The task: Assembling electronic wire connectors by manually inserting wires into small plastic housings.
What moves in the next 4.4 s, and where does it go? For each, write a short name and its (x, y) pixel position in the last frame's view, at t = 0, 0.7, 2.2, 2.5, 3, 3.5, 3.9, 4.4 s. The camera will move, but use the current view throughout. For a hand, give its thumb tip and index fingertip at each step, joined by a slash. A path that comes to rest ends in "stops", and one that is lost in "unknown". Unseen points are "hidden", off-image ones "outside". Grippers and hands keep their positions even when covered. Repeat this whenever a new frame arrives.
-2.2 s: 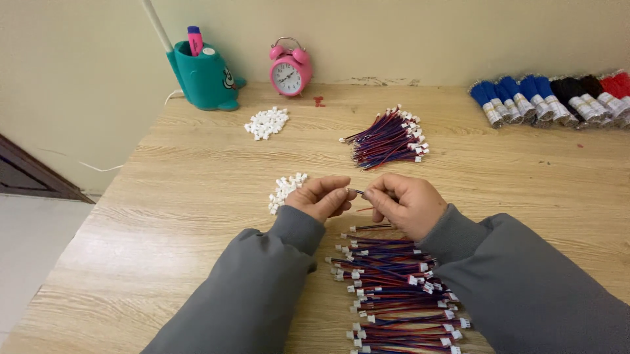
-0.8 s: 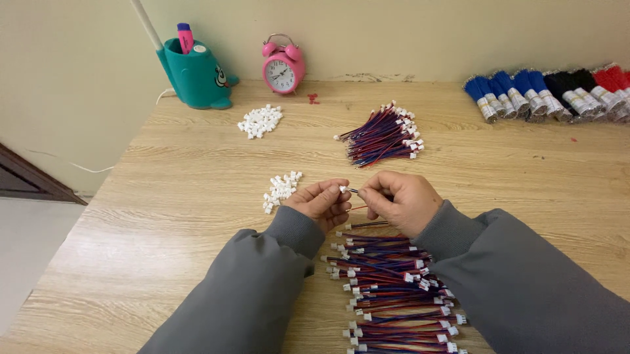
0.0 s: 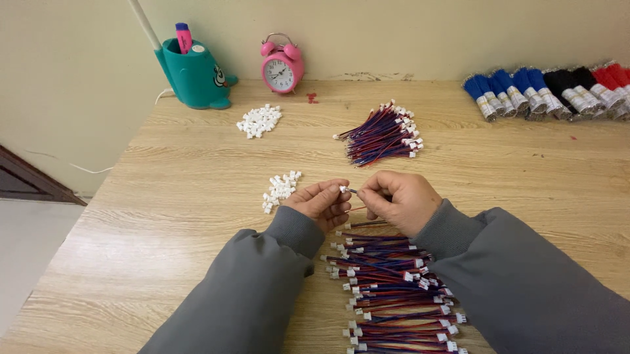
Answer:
right hand: (362, 194)/(361, 199) (362, 195)/(362, 200) (362, 193)/(360, 197) (360, 195)/(360, 200) (355, 194)/(350, 193) (351, 197)/(353, 193) (359, 189)/(364, 196) (361, 189)/(365, 196)

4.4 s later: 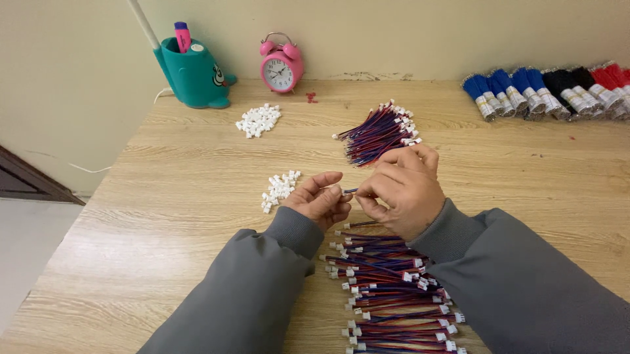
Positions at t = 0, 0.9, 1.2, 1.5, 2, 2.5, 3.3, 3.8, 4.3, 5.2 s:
red and blue wire lead: (353, 192) (367, 193) (373, 217) (371, 223) stops
red and blue wire lead: hidden hidden hidden hidden (382, 161) (378, 164) (344, 192) (356, 184) (360, 185) (354, 186)
left hand: (337, 190)/(338, 177) (345, 193)/(347, 183) (343, 203)/(349, 200) (347, 208)/(352, 207) (344, 206)/(350, 207) (346, 208)/(350, 208) (354, 194)/(346, 171) (341, 189)/(347, 191) (336, 193)/(339, 193) (345, 186)/(347, 185)
right hand: (361, 188)/(365, 195) (361, 192)/(367, 188) (418, 156)/(415, 148) (415, 155)/(414, 147) (408, 170)/(410, 154) (402, 178)/(404, 164) (362, 187)/(350, 165) (375, 179)/(371, 173) (372, 184)/(370, 168) (363, 187)/(359, 190)

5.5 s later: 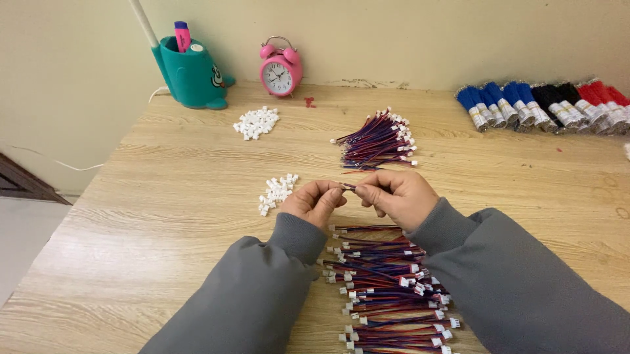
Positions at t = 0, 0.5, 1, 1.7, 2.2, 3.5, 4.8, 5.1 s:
left hand: (338, 188)/(342, 189) (340, 187)/(343, 188) (338, 187)/(340, 188) (336, 189)/(339, 190) (336, 188)/(341, 190) (294, 190)/(295, 175) (306, 185)/(307, 175) (291, 182)/(293, 177)

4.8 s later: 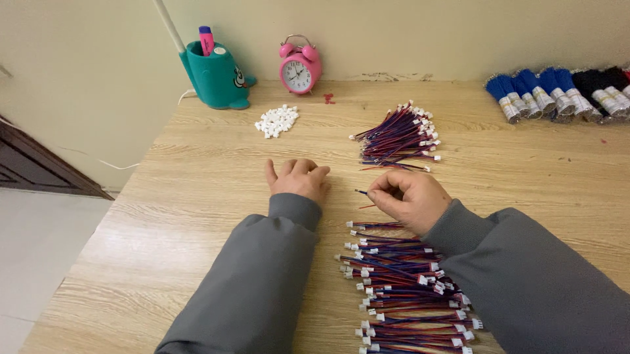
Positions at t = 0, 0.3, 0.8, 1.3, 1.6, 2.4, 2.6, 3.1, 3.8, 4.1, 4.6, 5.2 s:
left hand: (325, 181)/(326, 172) (310, 178)/(312, 174) (319, 185)/(316, 183) (340, 181)/(342, 178) (353, 191)/(361, 187) (354, 186)/(358, 183) (346, 181)/(353, 180) (349, 185)/(356, 185) (355, 186)/(358, 186) (357, 188)/(360, 188) (361, 190)/(363, 190) (348, 182)/(350, 178)

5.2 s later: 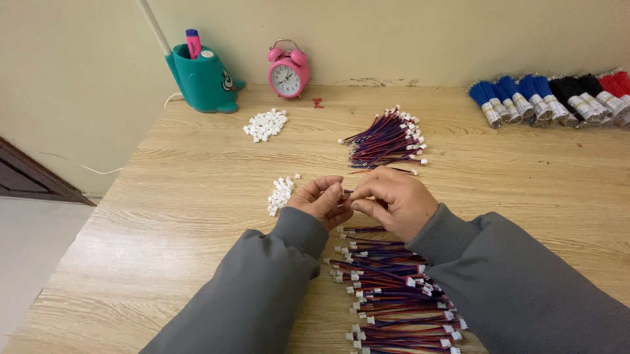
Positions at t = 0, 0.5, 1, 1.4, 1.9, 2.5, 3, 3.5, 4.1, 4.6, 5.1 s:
red and blue wire lead: (354, 196) (352, 193) (354, 193) (354, 194) (354, 195) (362, 194) (388, 227) (403, 229) (380, 236) stops
red and blue wire lead: hidden hidden hidden hidden hidden hidden hidden hidden (386, 160) (358, 185) (363, 188)
pile of wires with white connectors: (396, 293) (396, 293) (396, 293) (396, 293) (396, 293) (396, 293) (396, 293) (411, 288) (398, 290) stops
left hand: (338, 186)/(340, 182) (335, 185)/(337, 177) (340, 188)/(341, 179) (339, 188)/(340, 178) (344, 190)/(343, 181) (347, 191)/(346, 181) (383, 237)/(378, 218) (397, 340)/(416, 237) (352, 204)/(352, 178) (355, 194)/(349, 166) (346, 192)/(348, 194)
right hand: (352, 199)/(349, 199) (353, 200)/(356, 198) (360, 194)/(364, 196) (360, 193)/(365, 197) (358, 195)/(364, 199) (363, 192)/(367, 189) (410, 176)/(413, 170) (408, 173)/(409, 166) (415, 165)/(414, 154) (382, 180)/(377, 167) (389, 179)/(382, 160)

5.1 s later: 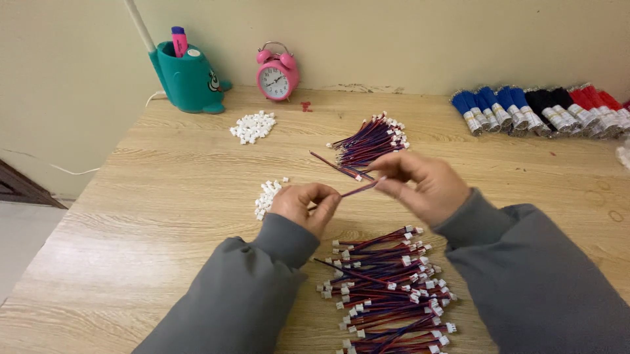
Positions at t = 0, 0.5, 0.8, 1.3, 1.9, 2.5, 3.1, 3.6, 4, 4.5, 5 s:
left hand: (335, 195)/(337, 198) (336, 206)/(339, 206) (339, 197)/(340, 192) (334, 194)/(337, 195) (330, 190)/(333, 190) (281, 185)/(282, 181) (318, 193)/(315, 187) (327, 189)/(334, 193) (329, 190)/(335, 195) (331, 190)/(335, 195) (333, 193)/(335, 196)
right hand: (378, 183)/(371, 164) (357, 194)/(359, 182) (355, 198)/(352, 201) (356, 197)/(354, 199) (351, 198)/(347, 194) (355, 197)/(354, 197) (352, 203)/(351, 203) stops

